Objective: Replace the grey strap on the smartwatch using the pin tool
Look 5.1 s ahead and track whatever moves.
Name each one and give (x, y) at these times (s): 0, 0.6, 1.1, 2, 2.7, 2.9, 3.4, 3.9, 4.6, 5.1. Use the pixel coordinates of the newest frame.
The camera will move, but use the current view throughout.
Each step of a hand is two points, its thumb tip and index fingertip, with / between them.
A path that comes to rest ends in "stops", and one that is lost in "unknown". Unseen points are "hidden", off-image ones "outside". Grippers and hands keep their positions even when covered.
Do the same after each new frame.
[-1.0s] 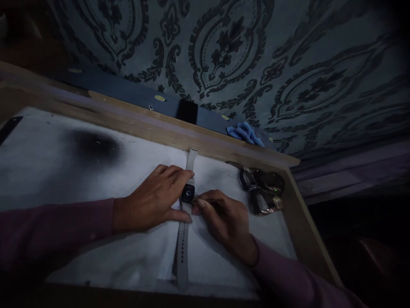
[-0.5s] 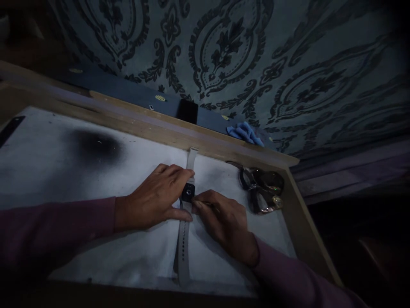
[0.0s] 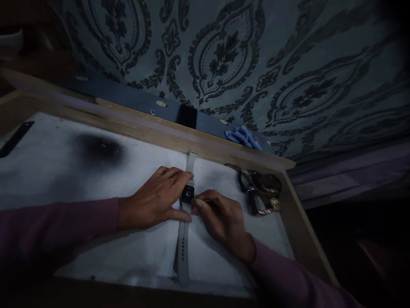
smartwatch with grey strap: (188, 194) (187, 194) (188, 193) (187, 194) (188, 194) (187, 194) (187, 194) (188, 194) (197, 189) (200, 196)
thin metal pin tool: (203, 200) (202, 199) (201, 202) (201, 200) (201, 202) (201, 202) (200, 201) (207, 189) (222, 174) (216, 177)
left hand: (192, 220)/(196, 183) (191, 220)/(196, 182) (190, 220)/(195, 183) (192, 220)/(196, 183) (191, 219)/(196, 182) (192, 218)/(197, 183) (191, 220)/(195, 183) (191, 220)/(196, 182) (184, 199)/(197, 185) (198, 215)/(203, 210)
right hand: (196, 200)/(195, 206) (194, 198)/(193, 203) (194, 200)/(191, 206) (193, 199)/(191, 203) (195, 201)/(192, 205) (195, 202)/(191, 206) (193, 201)/(190, 208) (202, 184)/(203, 191) (219, 168)/(216, 175) (214, 171)/(215, 177)

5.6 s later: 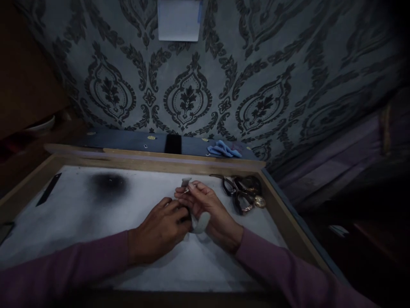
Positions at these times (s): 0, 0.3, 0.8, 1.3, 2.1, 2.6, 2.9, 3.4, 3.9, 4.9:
smartwatch with grey strap: (193, 219) (185, 218) (179, 219) (174, 220) (177, 220) (177, 217) (177, 218) (183, 222) stops
thin metal pin tool: (189, 188) (174, 193) (176, 192) (180, 189) (177, 192) (181, 189) (171, 194) (170, 197) (169, 192) (166, 191)
left hand: (185, 224)/(186, 228) (182, 229)/(182, 235) (174, 230)/(175, 235) (168, 235)/(172, 240) (170, 234)/(172, 242) (166, 230)/(172, 236) (170, 236)/(175, 238) (154, 214)/(165, 208) (152, 215)/(164, 208) (150, 212)/(162, 210)
right hand: (187, 183)/(188, 187) (172, 188)/(173, 192) (171, 190)/(173, 196) (177, 184)/(179, 191) (176, 192)/(175, 196) (181, 188)/(182, 194) (171, 192)/(173, 199) (166, 191)/(169, 198) (162, 188)/(168, 196) (157, 190)/(167, 197)

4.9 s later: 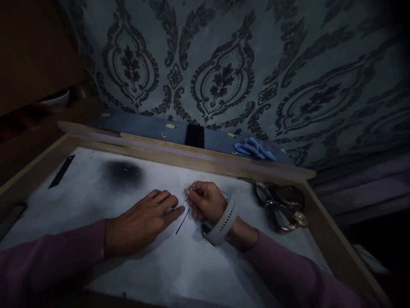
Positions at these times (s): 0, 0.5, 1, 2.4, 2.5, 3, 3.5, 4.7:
smartwatch with grey strap: (212, 233) (213, 234) (212, 234) (212, 234) (211, 234) (211, 235) (212, 236) (237, 266)
thin metal pin tool: (189, 193) (190, 193) (188, 195) (188, 198) (189, 198) (188, 197) (195, 197) (201, 200)
left hand: (170, 216)/(182, 215) (167, 214)/(183, 211) (165, 214)/(184, 213) (180, 208)/(174, 211) (182, 210)/(175, 211) (179, 208)/(175, 212) (190, 212)/(174, 211) (228, 265)/(222, 273)
right hand: (178, 191)/(189, 200) (179, 191)/(190, 200) (178, 193)/(189, 200) (177, 197)/(188, 203) (177, 198)/(188, 204) (176, 199)/(186, 203) (188, 197)/(190, 202) (203, 195)/(200, 199)

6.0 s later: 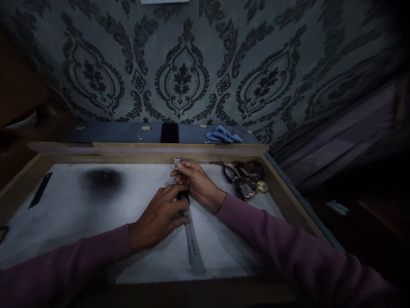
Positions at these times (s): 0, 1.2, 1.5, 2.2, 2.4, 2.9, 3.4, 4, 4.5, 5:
thin metal pin tool: (177, 168) (194, 190) (193, 190) (193, 191) (192, 193) (190, 197) (191, 194) (189, 198) (190, 192) (190, 190)
left hand: (189, 219)/(185, 215) (187, 214)/(190, 189) stops
right hand: (173, 162)/(177, 170) (187, 187)/(191, 196) (186, 187)/(191, 195) (186, 190)/(190, 196) (187, 192)/(189, 198) (185, 197)/(185, 204) (185, 194)/(187, 200) (183, 198)/(183, 206) (183, 193)/(187, 202) (182, 191)/(186, 199)

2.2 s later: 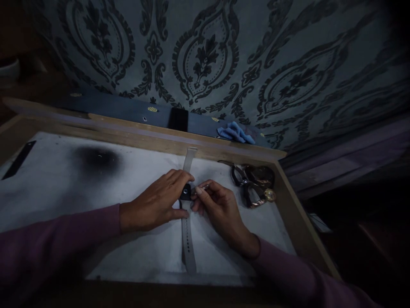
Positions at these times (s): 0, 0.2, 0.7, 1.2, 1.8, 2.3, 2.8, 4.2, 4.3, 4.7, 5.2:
thin metal pin tool: (201, 190) (200, 192) (197, 196) (198, 192) (195, 197) (198, 190) (198, 188) (194, 193) (196, 190) stops
right hand: (195, 187)/(196, 194) (195, 190)/(194, 197) (191, 195)/(190, 203) (192, 191)/(192, 199) (189, 196)/(187, 204) (190, 191)/(192, 201) (190, 189)/(191, 197) (186, 192)/(186, 200) (187, 190)/(188, 198) stops

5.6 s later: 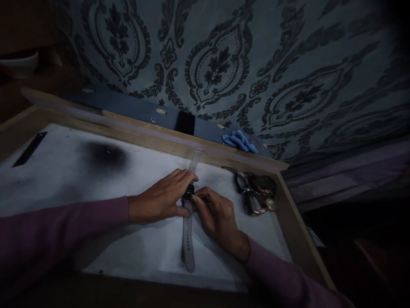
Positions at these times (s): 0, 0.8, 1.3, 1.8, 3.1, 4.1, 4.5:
smartwatch with grey strap: (189, 192) (189, 191) (193, 190) (196, 193) (191, 207) (182, 209) (180, 198)
thin metal pin tool: (201, 197) (205, 188) (211, 184) (214, 175) (209, 173) (224, 169) (234, 168)
left hand: (189, 214)/(200, 186) (189, 214)/(201, 186) (193, 198)/(200, 195) (193, 206)/(194, 211) (162, 184)/(161, 182) (192, 222)/(190, 215) (177, 209)/(177, 226)
right hand: (193, 196)/(191, 202) (196, 189)/(196, 197) (209, 178)/(207, 187) (210, 169)/(211, 174) (209, 169)/(209, 173) (227, 164)/(230, 169) (235, 163)/(237, 168)

